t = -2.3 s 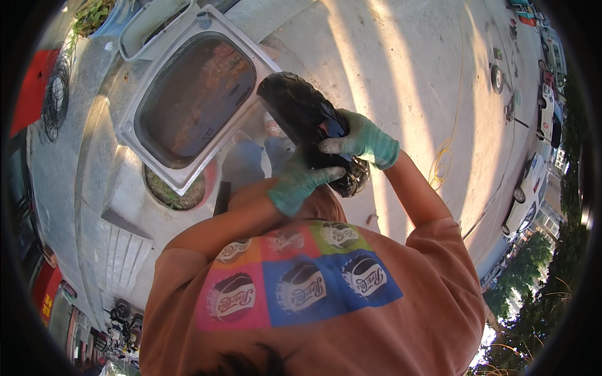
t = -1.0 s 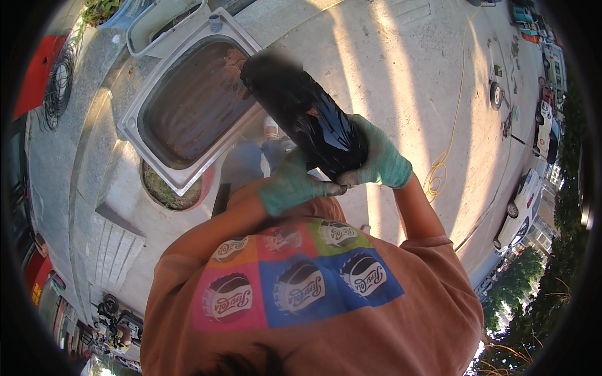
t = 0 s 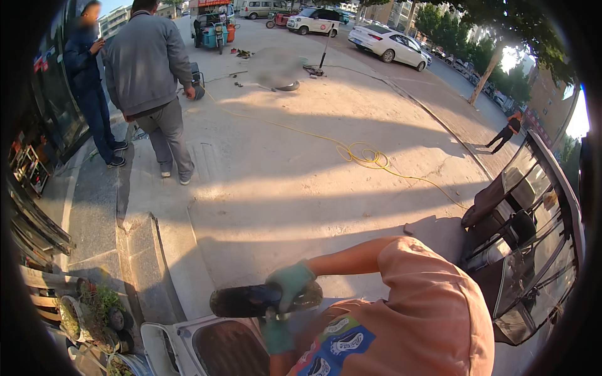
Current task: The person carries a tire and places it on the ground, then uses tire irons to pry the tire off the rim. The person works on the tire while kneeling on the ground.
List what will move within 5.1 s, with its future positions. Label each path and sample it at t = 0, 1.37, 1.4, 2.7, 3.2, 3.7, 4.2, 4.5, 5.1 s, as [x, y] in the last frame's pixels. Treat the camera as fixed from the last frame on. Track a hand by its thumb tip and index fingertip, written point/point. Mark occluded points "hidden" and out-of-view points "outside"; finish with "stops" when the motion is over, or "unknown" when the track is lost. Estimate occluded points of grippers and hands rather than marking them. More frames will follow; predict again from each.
small black tire on black rim: [263, 300] [412, 256] [412, 256] [397, 150] [394, 124] [382, 102] [375, 93] [373, 91] [368, 81]
left hand: [272, 309]/[267, 303] [320, 204]/[323, 209] [318, 200]/[321, 205] [325, 121]/[328, 124] [328, 101]/[329, 105] [338, 91]/[337, 96] [326, 83]/[327, 86] [320, 77]/[321, 80] [325, 76]/[325, 79]
right hand: [285, 311]/[273, 300] [416, 249]/[416, 258] [417, 249]/[418, 258] [399, 143]/[400, 151] [396, 118]/[396, 124] [390, 92]/[386, 99] [388, 85]/[384, 90] [388, 84]/[383, 87] [379, 75]/[376, 80]

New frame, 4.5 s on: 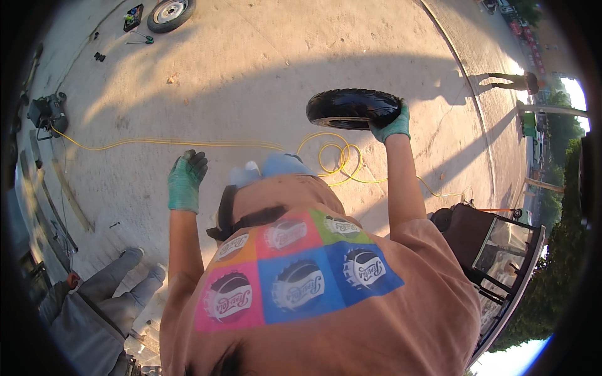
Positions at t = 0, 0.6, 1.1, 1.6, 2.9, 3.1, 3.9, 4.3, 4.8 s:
small black tire on black rim: [355, 109] [347, 49] outside outside outside outside outside outside outside
left hand: [186, 152]/[193, 150] [202, 99]/[207, 100] [290, 8]/[290, 20] outside outside outside outside outside outside/[179, 9]
right hand: [404, 101]/[386, 97] [384, 41]/[370, 45] [347, 7]/[355, 9] [345, 24]/[343, 4] outside outside outside outside outside

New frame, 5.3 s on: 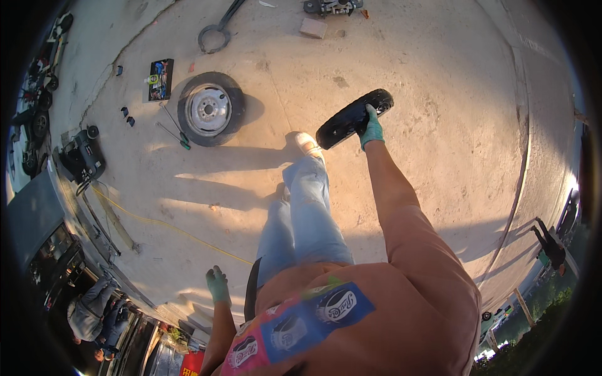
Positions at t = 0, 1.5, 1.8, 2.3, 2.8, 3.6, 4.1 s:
small black tire on black rim: [354, 118] [312, 74] stops
left hand: [215, 266]/[214, 267] [238, 251]/[240, 251] [246, 246]/[249, 246] [255, 250]/[260, 248] [257, 247]/[262, 251] [252, 226]/[254, 226] [245, 225]/[247, 228]
right hand: [367, 106]/[362, 107] [339, 88]/[338, 90] [343, 97]/[344, 100] [299, 100]/[301, 107] [358, 152]/[360, 158] [354, 147]/[350, 167] [358, 130]/[347, 146]

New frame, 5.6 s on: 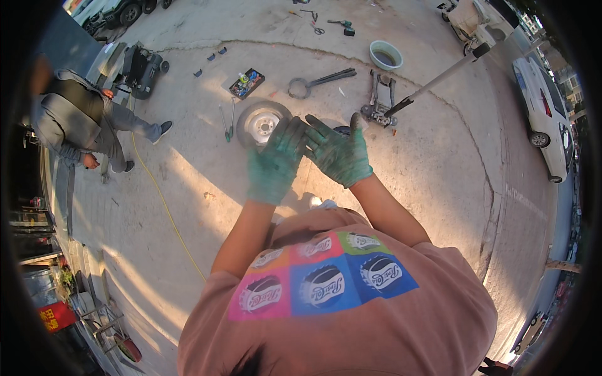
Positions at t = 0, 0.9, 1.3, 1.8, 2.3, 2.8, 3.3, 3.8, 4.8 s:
left hand: [245, 131]/[287, 119] [333, 193]/[329, 158] [330, 199]/[325, 169] [325, 201]/[325, 177] [314, 200]/[312, 182] [310, 199]/[302, 180] [318, 196]/[314, 184] [312, 198]/[309, 186] [361, 209]/[354, 196]
right hand: [357, 113]/[306, 118] [329, 148]/[299, 157] [329, 152]/[298, 162] [335, 151]/[312, 156] [380, 41]/[387, 30] [368, 14]/[367, 3] [306, 166]/[297, 159] [294, 177]/[290, 162] [309, 177]/[306, 173]

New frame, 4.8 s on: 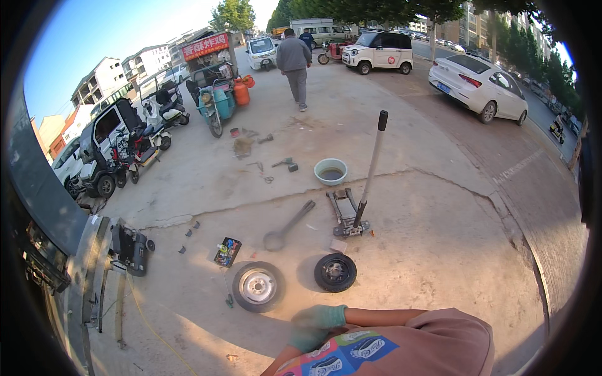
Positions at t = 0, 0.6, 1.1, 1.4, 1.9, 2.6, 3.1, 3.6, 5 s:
left hand: [346, 327]/[337, 319] [353, 320]/[351, 318] [396, 309]/[393, 306] [445, 291]/[442, 288] [466, 233]/[465, 232] [410, 136]/[408, 136] [371, 122]/[371, 124] [358, 82]/[358, 84] [308, 77]/[308, 79]
right hand: [295, 321]/[294, 318] [319, 318]/[317, 316] [378, 289]/[367, 292] [437, 262]/[421, 274] [451, 216]/[443, 226] [454, 200]/[453, 205] [389, 114]/[388, 117] [405, 128]/[404, 131] [344, 91]/[344, 93]

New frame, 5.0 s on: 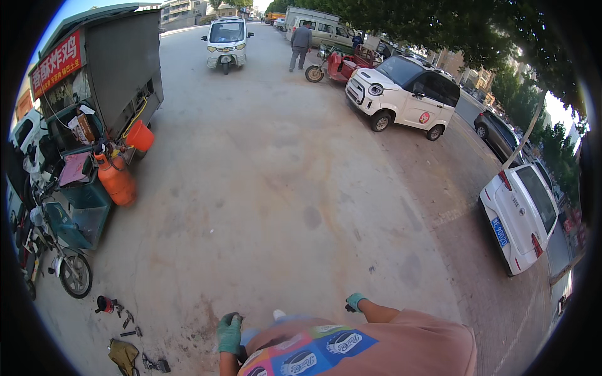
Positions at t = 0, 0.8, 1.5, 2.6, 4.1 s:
left hand: [236, 315]/[236, 313] [198, 195]/[200, 197] [201, 150]/[201, 152] [236, 96]/[237, 100] [288, 80]/[288, 83]
right hand: [343, 301]/[343, 305] [302, 237]/[298, 237] [247, 144]/[243, 145] [283, 116]/[278, 121] [302, 113]/[300, 115]

